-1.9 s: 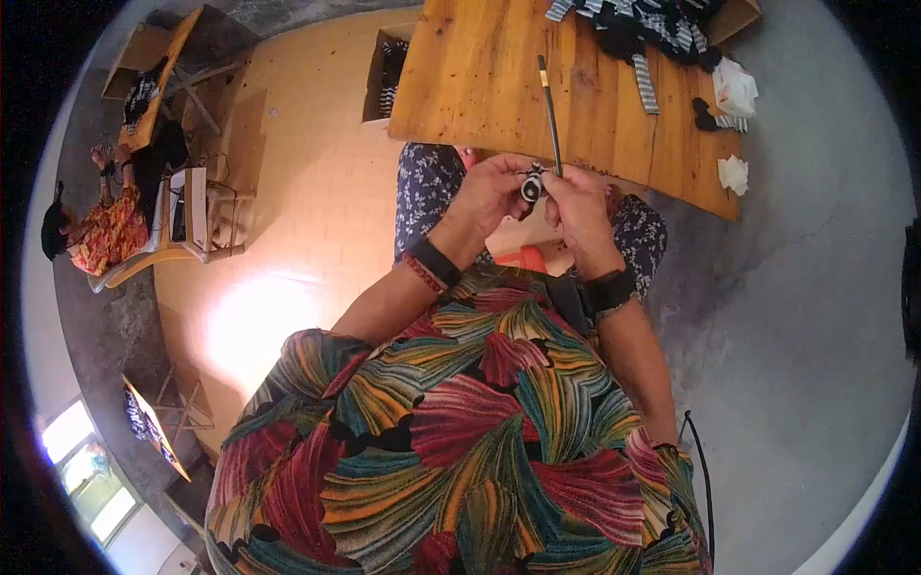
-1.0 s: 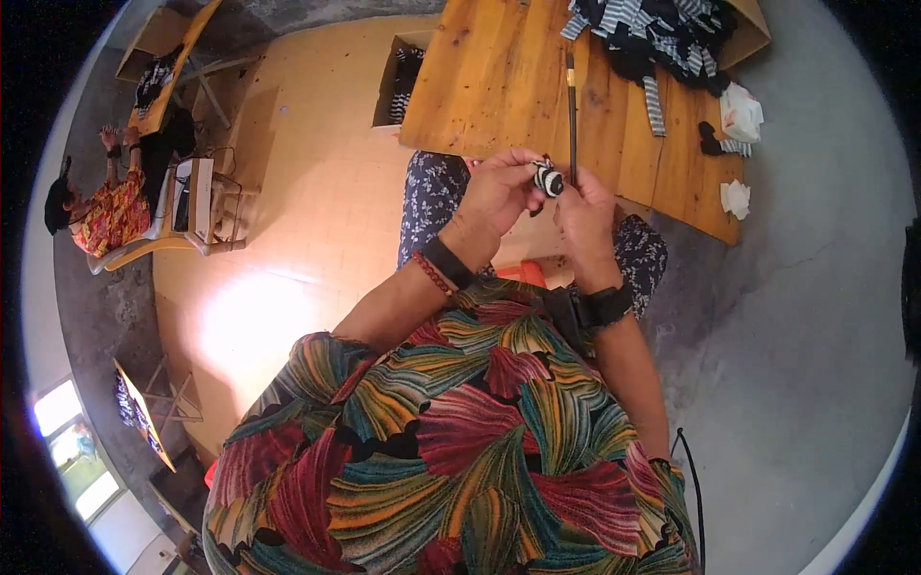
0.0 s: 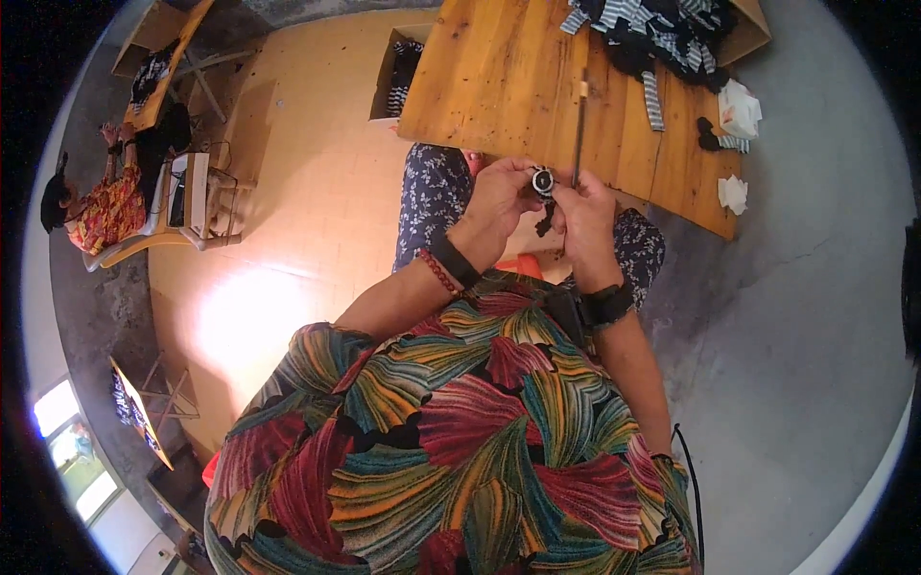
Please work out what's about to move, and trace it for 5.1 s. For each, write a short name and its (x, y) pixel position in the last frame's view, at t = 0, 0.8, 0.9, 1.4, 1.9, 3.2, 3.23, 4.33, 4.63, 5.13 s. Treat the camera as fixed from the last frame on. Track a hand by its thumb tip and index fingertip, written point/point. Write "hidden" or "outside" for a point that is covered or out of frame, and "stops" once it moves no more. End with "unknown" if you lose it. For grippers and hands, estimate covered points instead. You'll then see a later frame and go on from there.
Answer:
black-and-white striped fabric doll leg with black boot: (544, 190) (527, 182) (517, 173) (500, 159) (505, 156) (485, 97) (478, 93) (470, 101) (472, 108) (502, 128)
thin dark stick with yellow band: (578, 144) (587, 133) (577, 150) (557, 201) (549, 202) (536, 150) (536, 152) (556, 183) (550, 185) (546, 179)
left hand: (532, 168)/(535, 167) (503, 122)/(518, 130) (483, 111)/(504, 118) (461, 94)/(494, 100) (495, 107)/(505, 105) (496, 69)/(509, 55) (489, 64)/(500, 51) (472, 63)/(466, 55) (486, 78)/(482, 63) (544, 138)/(538, 123)
right hand: (556, 185)/(555, 177) (579, 161)/(570, 164) (592, 190)/(583, 205) (578, 229)/(582, 245) (565, 224)/(563, 236) (550, 177)/(549, 197) (555, 182)/(556, 202) (582, 216)/(581, 231) (572, 213)/(573, 230) (543, 187)/(538, 206)

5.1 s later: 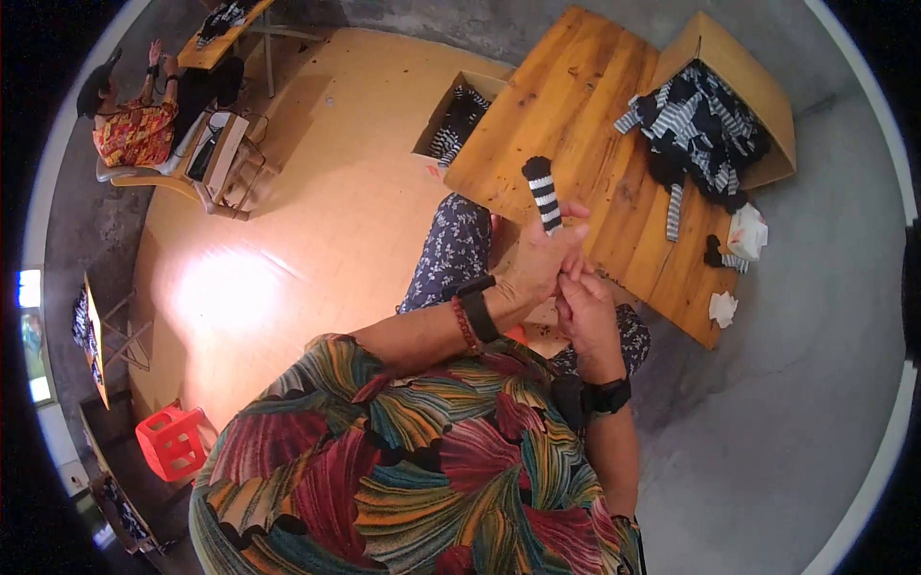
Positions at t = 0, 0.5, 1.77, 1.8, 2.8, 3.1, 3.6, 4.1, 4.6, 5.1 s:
black-and-white striped fabric doll leg with black boot: (547, 208) (543, 196) (566, 209) (568, 208) (554, 208) (575, 205) (555, 216) (551, 214) (569, 207) (557, 219)
left hand: (582, 229)/(579, 214) (557, 160)/(558, 154) (587, 211)/(586, 191) (585, 209)/(588, 189) (558, 149)/(576, 157) (593, 202)/(596, 212) (548, 151)/(570, 158) (573, 185)/(572, 206) (561, 167)/(580, 185) (555, 151)/(568, 168)

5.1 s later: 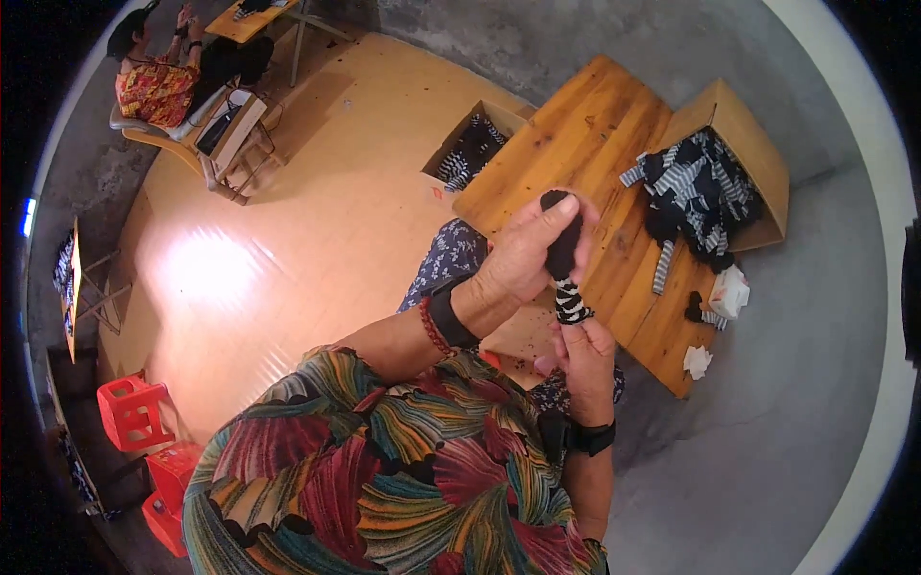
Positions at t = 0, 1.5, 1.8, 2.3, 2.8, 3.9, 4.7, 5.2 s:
black-and-white striped fabric doll leg with black boot: (563, 262) (572, 260) (566, 264) (563, 264) (575, 267) (578, 260) (584, 277) (593, 275)
left hand: (574, 199)/(583, 216) (595, 219)/(595, 245) (575, 195)/(594, 222) (577, 207)/(591, 223) (604, 233)/(590, 259) (596, 220)/(592, 247) (605, 227)/(606, 238) (613, 244)/(620, 243)

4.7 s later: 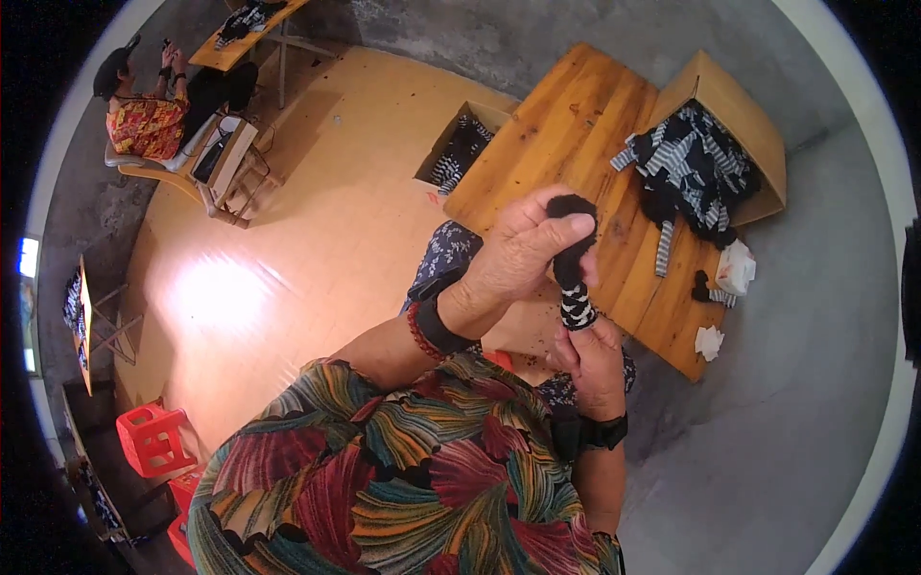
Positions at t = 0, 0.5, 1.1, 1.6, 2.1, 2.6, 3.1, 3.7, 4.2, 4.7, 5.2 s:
black-and-white striped fabric doll leg with black boot: (570, 266) (579, 263) (597, 264) (585, 264) (600, 266) (587, 260) (585, 259) (572, 249) (600, 255) (582, 271) (584, 280)
left hand: (581, 212)/(585, 223) (591, 228)/(600, 226) (590, 235)/(572, 238) (595, 212)/(604, 198) (620, 236)/(628, 234) (612, 212)/(612, 232) (604, 221)/(608, 235) (599, 194)/(598, 222) (570, 201)/(576, 208) (600, 241)/(609, 224) (608, 269)/(603, 259)
right hand: (573, 318)/(563, 335) (568, 312)/(559, 331) (566, 313)/(549, 337) (578, 316)/(562, 338) (577, 314)/(561, 334) (581, 314)/(564, 331) (568, 309)/(552, 328) (570, 298)/(554, 318) (580, 318)/(565, 343) (582, 321)/(573, 343) (556, 319)/(548, 348)

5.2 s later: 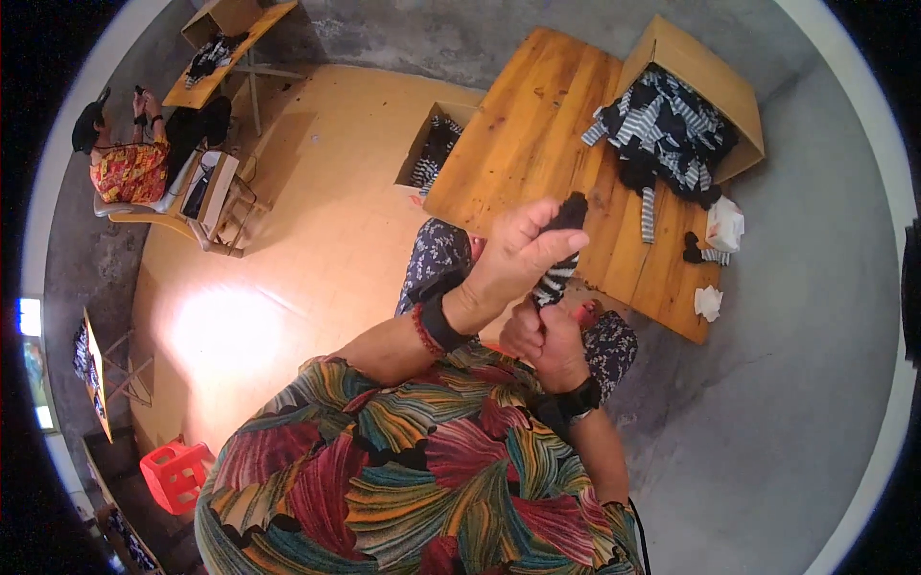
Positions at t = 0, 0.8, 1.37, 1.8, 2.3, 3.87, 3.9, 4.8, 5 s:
black-and-white striped fabric doll leg with black boot: (561, 253) (568, 236) (561, 241) (568, 237) (550, 237) (534, 218) (535, 219) (482, 205) (522, 242)
thin dark stick with yellow band: hidden hidden hidden hidden hidden hidden hidden (573, 288) (643, 275)
left hand: (580, 237)/(575, 229) (554, 204)/(557, 194) (558, 218)/(563, 201) (567, 219)/(581, 221) (553, 205)/(561, 200) (508, 162)/(526, 178) (508, 161)/(529, 180) (466, 141)/(480, 162) (523, 179)/(531, 203)
right hand: (542, 296)/(539, 326) (563, 287)/(558, 306) (559, 301)/(554, 320) (571, 285)/(567, 311) (564, 286)/(558, 311) (557, 265)/(551, 283) (560, 263)/(555, 281) (596, 315)/(598, 333) (603, 300)/(599, 306)

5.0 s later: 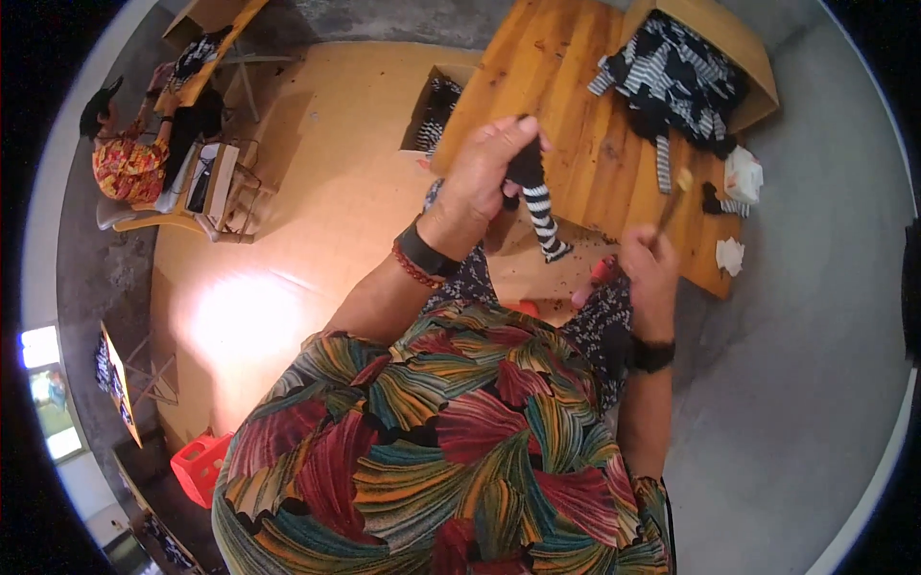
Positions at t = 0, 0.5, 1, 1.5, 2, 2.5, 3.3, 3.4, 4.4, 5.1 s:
black-and-white striped fabric doll leg with black boot: (532, 187) (511, 161) (570, 238) (583, 238) (570, 230) (501, 197) hidden hidden hidden hidden
thin dark stick with yellow band: (665, 218) (631, 240) (613, 200) (619, 203) (602, 196) (556, 191) (667, 191) (667, 187) (605, 201) (607, 196)
inside-out gray striped fabric doll leg with black boot: (662, 141) (662, 141) (662, 141) (662, 141) (662, 141) (662, 141) (669, 152) (669, 151) (625, 212) (594, 234)
left hand: (528, 120)/(539, 145) (514, 105)/(513, 124) (576, 187)/(572, 193) (539, 222)/(540, 214) (503, 189)/(506, 191) (496, 171)/(498, 173) (517, 137)/(519, 126) (535, 150)/(538, 140) (585, 216)/(587, 215) (584, 218)/(583, 221)
right hand: (624, 247)/(621, 253) (601, 266)/(597, 266) (575, 241)/(570, 239) (587, 244)/(586, 240) (573, 230)/(571, 231) (551, 218)/(548, 215) (650, 202)/(657, 206) (648, 204)/(655, 208) (600, 225)/(591, 227) (601, 229)/(593, 233)

